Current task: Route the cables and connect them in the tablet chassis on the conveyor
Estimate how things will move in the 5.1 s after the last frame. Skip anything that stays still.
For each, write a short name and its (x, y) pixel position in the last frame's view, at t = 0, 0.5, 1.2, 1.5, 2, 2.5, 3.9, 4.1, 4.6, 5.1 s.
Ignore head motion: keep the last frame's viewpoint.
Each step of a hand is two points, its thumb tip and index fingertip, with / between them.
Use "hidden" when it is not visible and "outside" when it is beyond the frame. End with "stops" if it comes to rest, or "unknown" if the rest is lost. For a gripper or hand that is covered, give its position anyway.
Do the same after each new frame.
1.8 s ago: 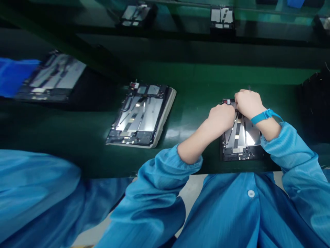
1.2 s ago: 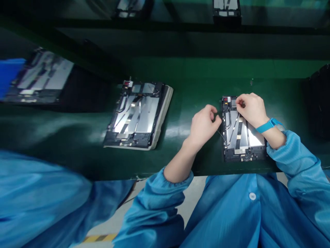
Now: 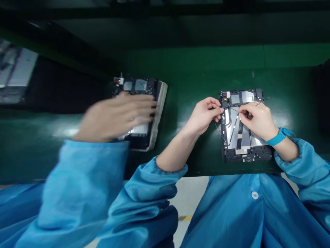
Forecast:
left hand: (223, 112)/(219, 106) (221, 111)/(223, 109) (222, 104)/(224, 109) (235, 117)/(233, 111) (236, 117)/(236, 117) (231, 118)/(234, 111) (255, 99)/(254, 102) stops
right hand: (242, 113)/(236, 114) (244, 114)/(237, 114) (254, 104)/(249, 102) (256, 102)/(248, 102) (262, 106)/(262, 103) (262, 106)/(262, 103) (256, 101)/(261, 97) (257, 104)/(259, 99) (256, 104)/(261, 99) (257, 104)/(262, 99)

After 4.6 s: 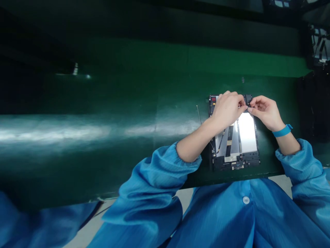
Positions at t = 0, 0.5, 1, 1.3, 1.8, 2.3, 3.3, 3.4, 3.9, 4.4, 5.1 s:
left hand: (244, 106)/(242, 109) (245, 106)/(243, 109) (206, 108)/(212, 103) (198, 139)/(204, 140) (212, 141)/(208, 118) (215, 147)/(211, 122) (213, 135)/(206, 120) (213, 135)/(206, 120) (212, 128)/(206, 117) (211, 128)/(205, 118) (212, 116)/(203, 107)
right hand: (246, 111)/(250, 105) (247, 110)/(252, 105) (257, 102)/(261, 99) (219, 140)/(215, 135) (222, 134)/(220, 140) (216, 126)/(214, 132) (216, 124)/(215, 129) (217, 122)/(215, 126) (216, 116)/(212, 119) (215, 115)/(211, 119) (219, 109)/(214, 107)

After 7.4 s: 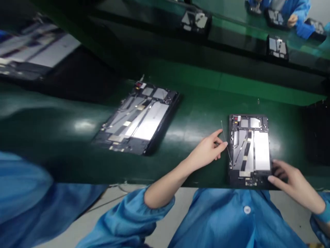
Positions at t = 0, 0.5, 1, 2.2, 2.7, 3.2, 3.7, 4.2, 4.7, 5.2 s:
left hand: (226, 143)/(223, 130) (226, 139)/(225, 127) (231, 134)/(228, 128) (232, 128)/(231, 132) (236, 131)/(234, 132) (237, 145)/(239, 139) (235, 142)/(239, 135) (256, 132)/(255, 134) stops
right hand: (268, 172)/(268, 158) (242, 116)/(244, 118) (250, 133)/(247, 133) (251, 141)/(246, 140) (260, 130)/(259, 127) (262, 138)/(262, 135) (263, 135)/(265, 132) (263, 134)/(266, 130) (264, 135)/(267, 130) (265, 133)/(269, 129)

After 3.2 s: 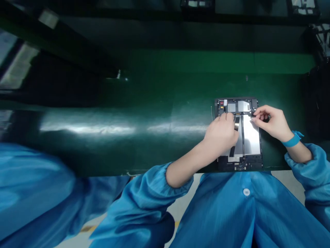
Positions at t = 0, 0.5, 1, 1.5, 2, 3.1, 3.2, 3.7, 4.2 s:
left hand: (228, 129)/(230, 123) (225, 126)/(230, 118) (248, 113)/(247, 115) (248, 113)/(248, 115) (249, 112)/(249, 115) (248, 111)/(248, 114) (248, 111)/(248, 114) (216, 115)/(221, 110) (209, 133)/(214, 134)
right hand: (254, 119)/(254, 116) (255, 115)/(258, 112) (256, 115)/(259, 110) (256, 115)/(261, 110) (255, 113)/(262, 108) (252, 115)/(256, 108) (253, 115)/(256, 108) (263, 104)/(267, 97) (218, 142)/(215, 139)

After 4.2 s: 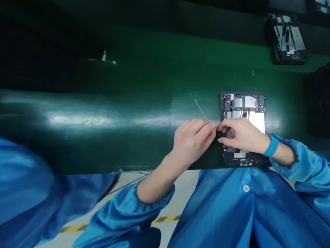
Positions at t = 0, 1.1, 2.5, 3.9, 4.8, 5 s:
open tablet chassis with cables: (244, 130) (243, 128) (240, 130) (245, 132) (77, 104) (77, 104)
open tablet chassis with cables: (288, 39) (288, 39) (288, 39) (288, 39) (226, 33) (222, 29)
left hand: (214, 129)/(218, 130) (223, 135)/(217, 123) (221, 125)/(213, 119) (222, 110)/(220, 107) (161, 91)/(163, 84) (200, 105)/(203, 100)
right hand: (223, 138)/(220, 135) (225, 121)/(223, 126) (224, 112)/(220, 116) (255, 107)/(256, 96) (243, 48)/(242, 53) (239, 38)/(237, 44)

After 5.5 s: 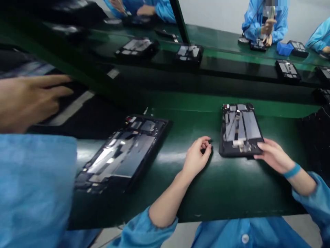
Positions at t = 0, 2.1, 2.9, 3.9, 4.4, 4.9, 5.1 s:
open tablet chassis with cables: (241, 130) (259, 173) (255, 169) (257, 169) (256, 170) (256, 171) (259, 169)
right hand: (255, 143)/(253, 140) (242, 152)/(244, 154) (248, 156)/(248, 160) (252, 154)/(249, 157) (260, 144)/(258, 144) (264, 149)/(264, 148) (264, 147)/(266, 145)

